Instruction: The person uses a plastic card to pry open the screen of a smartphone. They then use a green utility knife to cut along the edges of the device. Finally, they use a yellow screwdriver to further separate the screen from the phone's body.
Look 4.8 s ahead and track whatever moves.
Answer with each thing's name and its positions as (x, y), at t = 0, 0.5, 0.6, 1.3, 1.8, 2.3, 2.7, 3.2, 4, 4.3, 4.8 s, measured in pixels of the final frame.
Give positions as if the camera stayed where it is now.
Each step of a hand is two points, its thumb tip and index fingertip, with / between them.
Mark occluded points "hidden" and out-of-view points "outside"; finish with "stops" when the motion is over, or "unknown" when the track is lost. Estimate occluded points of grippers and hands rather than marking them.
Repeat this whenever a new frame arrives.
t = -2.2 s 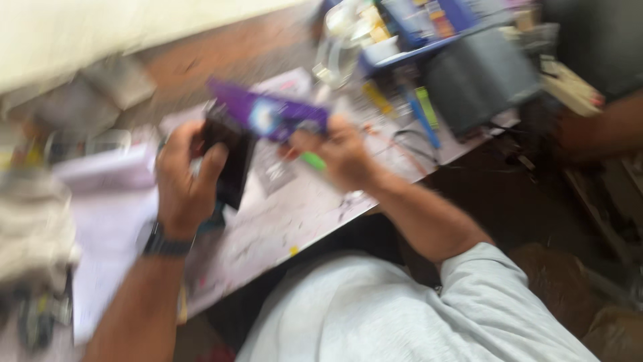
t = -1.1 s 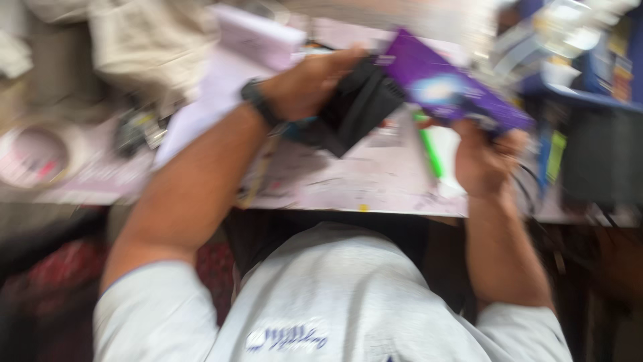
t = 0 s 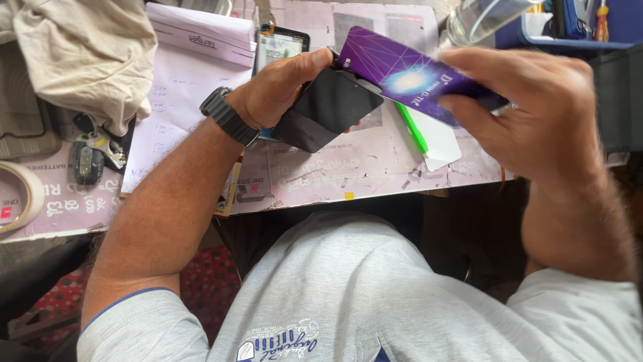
black smartphone: (328, 106) (325, 111) (329, 107) (342, 119) (352, 122) (348, 121) (340, 121) (333, 112) (333, 114) (335, 120) (337, 98)
purple plastic card: (417, 78) (382, 89) (378, 82) (390, 109) (376, 116) (400, 124) (397, 119) (384, 111) (364, 114) (366, 106) (407, 94)
left hand: (321, 53)/(358, 82) (317, 63)/(341, 101) (318, 53)/(353, 95) (338, 89)/(332, 123) (350, 88)/(347, 129) (337, 86)/(323, 121) (330, 76)/(318, 114) (321, 54)/(345, 91) (328, 66)/(339, 104) (332, 82)/(356, 104) (327, 38)/(370, 84)
right hand: (437, 96)/(456, 50) (410, 98)/(430, 91) (399, 92)/(421, 80) (409, 112)/(421, 107) (408, 121)/(420, 113) (401, 101)/(409, 95) (390, 100)/(402, 89) (391, 96)/(404, 91) (402, 116)/(418, 106) (394, 102)/(413, 99) (429, 74)/(435, 59)

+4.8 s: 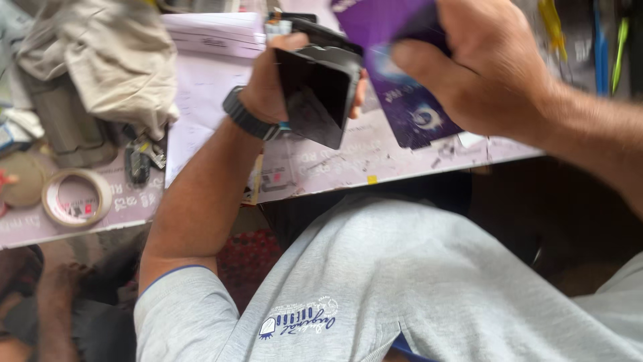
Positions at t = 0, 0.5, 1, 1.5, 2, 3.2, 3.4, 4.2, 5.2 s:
black smartphone: (318, 88) (299, 69) (304, 73) (326, 79) (314, 82) (319, 88) stops
purple plastic card: (402, 70) (413, 89) (406, 117) stops
yellow screwdriver: (553, 30) (553, 30) (553, 30) (553, 30) (553, 30) (553, 30) (574, 1) outside (453, 45)
green utility knife: (385, 172) (385, 172) (385, 172) (385, 172) (428, 90) (436, 93) stops
left hand: (292, 31)/(353, 68) (258, 10)/(331, 25) (269, 16)/(335, 34) (287, 33)/(346, 41) (284, 31)/(346, 58) (303, 51)/(349, 75) (305, 47)/(352, 72) (301, 42)/(350, 69) (310, 50)/(351, 71)
right hand: (398, 49)/(406, 31) (399, 88)/(395, 70) (373, 79)/(374, 35) (372, 66)/(367, 57) (443, 117)/(461, 89) (511, 59)/(512, 52) (578, 18)/(580, 13) (638, 0)/outside (414, 66)/(429, 40)

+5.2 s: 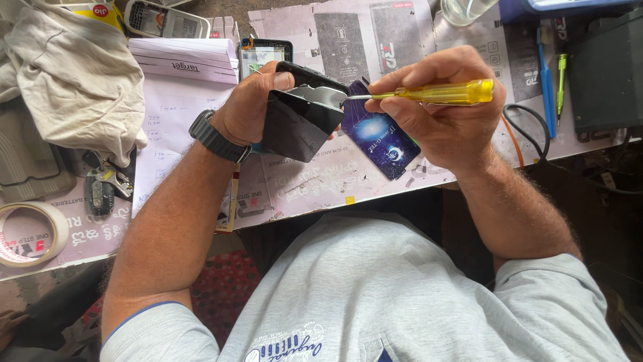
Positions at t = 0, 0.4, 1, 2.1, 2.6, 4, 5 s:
black smartphone: (303, 113) (305, 123) (309, 124) (319, 124) stops
yellow screwdriver: (437, 95) (429, 114) (440, 101) (451, 76) (446, 75) (440, 80) (436, 99)
left hand: (292, 82)/(331, 99) (294, 84)/(329, 116) (300, 90)/(313, 111) (314, 96)/(341, 114) (317, 99)/(340, 116) (319, 100)/(341, 119) (322, 98)/(341, 121)
right hand: (393, 100)/(407, 77) (379, 115)/(385, 104) (380, 107)/(386, 105) (374, 96)/(383, 101) (375, 98)/(384, 103) (372, 99)/(382, 110) (366, 113)/(379, 121)

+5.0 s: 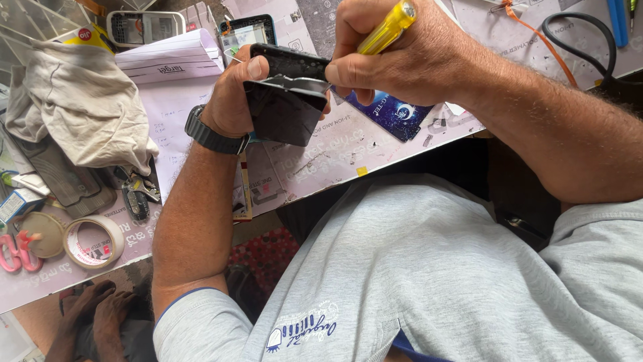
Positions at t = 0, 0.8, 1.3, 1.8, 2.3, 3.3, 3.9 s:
black smartphone: (286, 98) (288, 95) (287, 93) (287, 90) (284, 92) (277, 87) (277, 88)
yellow screwdriver: (382, 35) (387, 66) (379, 47) (380, 62) (373, 44) (376, 50) (377, 89)
left hand: (264, 68)/(316, 82) (261, 63)/(315, 72) (260, 62)/(307, 76) (255, 57)/(308, 70) (251, 61)/(308, 69) (259, 51)/(303, 56) (254, 47)/(302, 55)
right hand: (328, 70)/(348, 74) (337, 79)/(359, 81) (328, 71)/(344, 79) (327, 79)/(347, 83) (325, 72)/(340, 80) (332, 69)/(345, 76) (333, 99)/(346, 96)

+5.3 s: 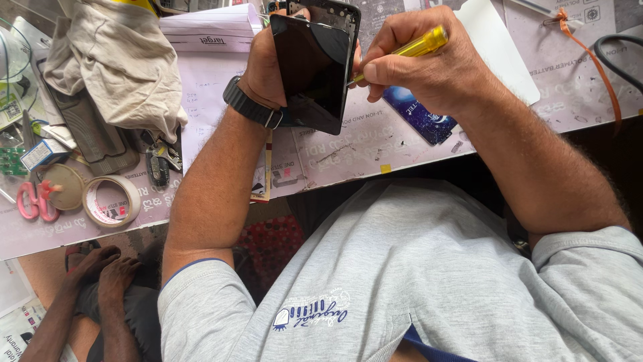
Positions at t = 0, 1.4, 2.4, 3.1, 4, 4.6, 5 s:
black smartphone: (315, 66) (317, 73) (317, 83) (319, 78) (358, 32) (359, 47) (357, 33)
yellow screwdriver: (412, 50) (408, 66) (392, 74) (391, 73) (414, 33) (422, 30) (355, 182)
left hand: (286, 19)/(341, 40) (289, 16)/(342, 54) (278, 33)/(344, 51) (289, 14)/(349, 42) (317, 8)/(336, 38) (317, 22)/(329, 55) (311, 10)/(322, 46)
right hand: (366, 68)/(371, 72) (365, 82)/(372, 89) (357, 85)/(358, 89) (360, 84)/(368, 90) (402, 21)/(395, 40) (430, 1)/(415, 22) (342, 171)/(331, 166)

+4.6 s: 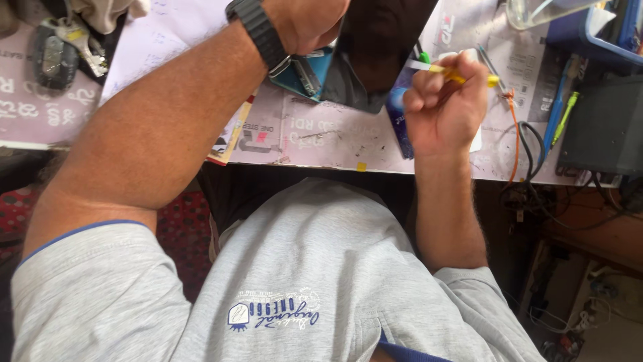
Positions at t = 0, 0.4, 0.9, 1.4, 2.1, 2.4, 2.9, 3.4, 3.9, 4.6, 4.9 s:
black smartphone: (377, 48) (385, 36) (385, 20) outside outside (278, 2) (375, 51) (362, 34) (370, 29) (376, 45) (373, 49)
yellow screwdriver: (454, 74) (361, 172) (347, 164) (358, 121) (370, 130) (296, 119) (402, 139) (525, 92) (482, 122) (468, 93) (482, 94)
left hand: outside/(344, 34) outside/(347, 22) outside/(349, 3) outside outside (394, 5)/(391, 16) outside/(358, 17) outside outside (387, 1)/(386, 35) (386, 7)/(382, 28)
right hand: (473, 58)/(454, 65) (342, 155)/(349, 146) (329, 140)/(333, 134) (351, 116)/(355, 117) (338, 101)/(351, 99) (276, 95)/(277, 82) (385, 121)/(398, 112) (502, 85)/(500, 68) (454, 104)/(478, 85) (436, 66)/(478, 65) (458, 66)/(495, 57)

